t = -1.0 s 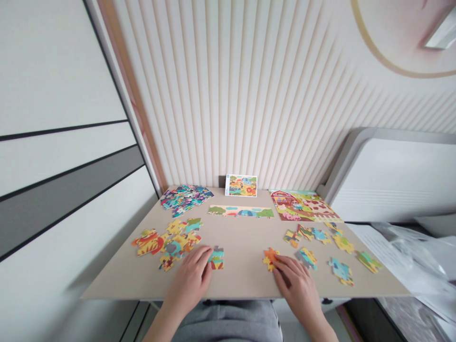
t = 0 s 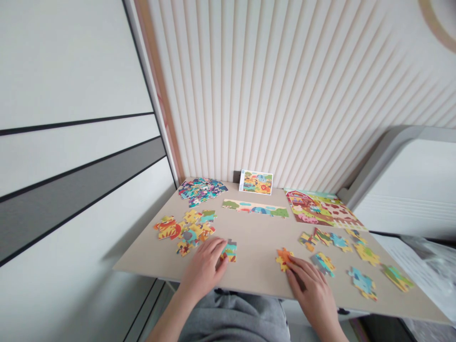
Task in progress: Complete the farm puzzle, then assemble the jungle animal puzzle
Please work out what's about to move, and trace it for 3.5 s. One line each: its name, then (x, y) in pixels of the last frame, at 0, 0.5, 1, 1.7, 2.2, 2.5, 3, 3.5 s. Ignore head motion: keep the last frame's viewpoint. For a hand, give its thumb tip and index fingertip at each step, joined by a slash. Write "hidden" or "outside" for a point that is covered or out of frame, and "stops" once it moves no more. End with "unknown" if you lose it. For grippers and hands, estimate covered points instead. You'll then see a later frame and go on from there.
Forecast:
left hand: (225, 257)/(230, 243) (226, 264)/(229, 241) (262, 263)/(270, 241) (285, 277)/(295, 247) (284, 276)/(294, 247) (288, 278)/(296, 246) (271, 273)/(285, 256) (225, 260)/(229, 237)
right hand: (290, 275)/(288, 264) (314, 282)/(305, 270) (319, 274)/(318, 265) (327, 266)/(325, 252) (349, 278)/(353, 262) (358, 286)/(364, 267) (360, 285)/(369, 275) (352, 273)/(362, 262)

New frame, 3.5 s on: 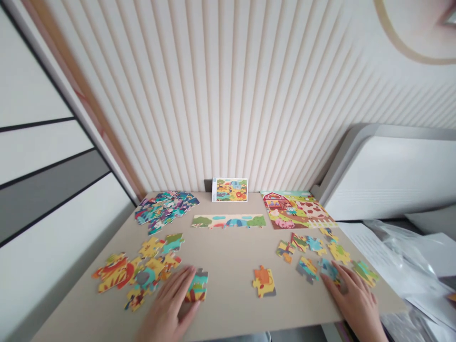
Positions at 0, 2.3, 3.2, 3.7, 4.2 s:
left hand: (193, 298)/(196, 270) (193, 302)/(197, 273) (138, 281)/(136, 261) (127, 278)/(117, 262) (128, 279)/(113, 266)
right hand: (328, 278)/(335, 263) (310, 273)/(311, 262) stops

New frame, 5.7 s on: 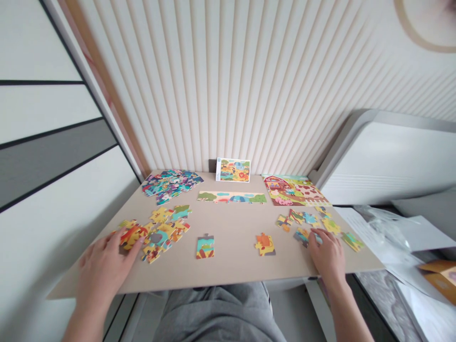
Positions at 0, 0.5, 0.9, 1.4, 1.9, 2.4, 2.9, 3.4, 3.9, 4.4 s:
blue and yellow elephant-face puzzle piece: (310, 219) (310, 219) (309, 219) (296, 214) (296, 217) (303, 219) (241, 219) (237, 214) stops
left hand: (140, 240)/(127, 228) (140, 238)/(127, 229) (139, 239)/(130, 228) (139, 240)/(132, 228) (138, 241)/(133, 230) (138, 240)/(133, 230) (139, 241)/(134, 231) (139, 242)/(134, 231) (139, 241)/(135, 231) (156, 254)/(159, 237)
right hand: (311, 233)/(312, 230) (305, 221)/(316, 219) (307, 221)/(317, 219) (302, 222)/(304, 211) (304, 222)/(303, 213) (308, 218)/(313, 206) (243, 216)/(237, 212) (238, 226)/(239, 204) (240, 224)/(237, 206) (241, 224)/(237, 211)

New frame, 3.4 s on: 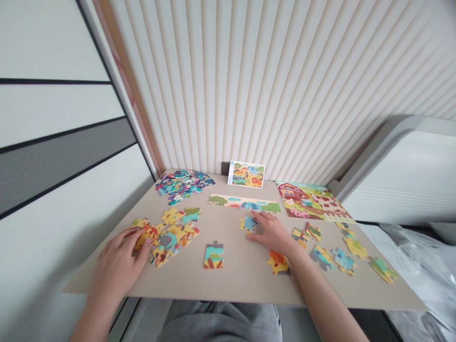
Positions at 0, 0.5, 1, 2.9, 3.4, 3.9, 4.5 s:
blue and yellow elephant-face puzzle piece: (249, 224) (248, 225) (247, 227) (329, 244) stops
light blue elephant-body puzzle piece: (344, 261) (344, 261) (344, 261) (344, 261) (345, 262) (301, 244) (261, 229)
left hand: (148, 242)/(144, 231) (148, 242)/(145, 231) (163, 258)/(168, 240) unknown
right hand: (249, 236)/(251, 212) (251, 234)/(249, 214) (252, 234)/(248, 220) (334, 250)/(331, 236) (351, 274)/(350, 257) (311, 255)/(306, 233) (276, 238)/(271, 225)

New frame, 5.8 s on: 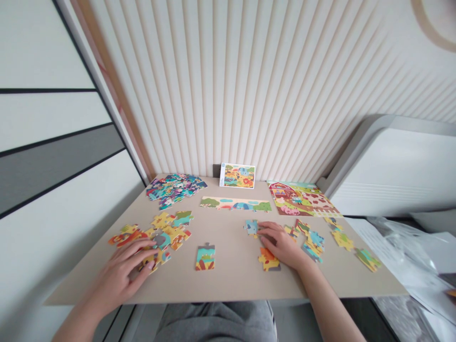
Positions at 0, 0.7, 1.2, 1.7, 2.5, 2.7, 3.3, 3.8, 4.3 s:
light blue elephant-body puzzle piece: (252, 227) (253, 227) (255, 218) (255, 214) stops
right hand: (264, 238)/(257, 235) (260, 237)/(255, 221) (262, 225)/(256, 210) (263, 221)/(258, 212) (264, 222)/(256, 217) (264, 222)/(255, 218) stops

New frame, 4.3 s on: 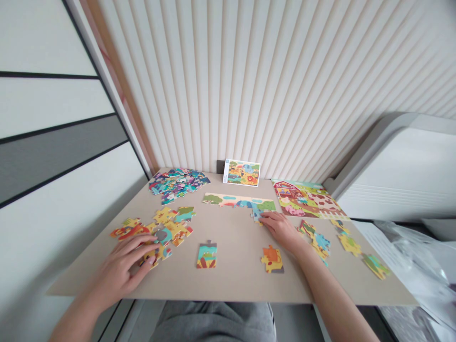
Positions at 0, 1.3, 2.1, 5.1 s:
left hand: (152, 260)/(159, 249) (152, 260)/(159, 249) (151, 260)/(159, 248) (150, 255)/(153, 232)
right hand: (266, 223)/(258, 221) (266, 223)/(258, 221) (263, 224)/(257, 218) (311, 244)/(318, 234)

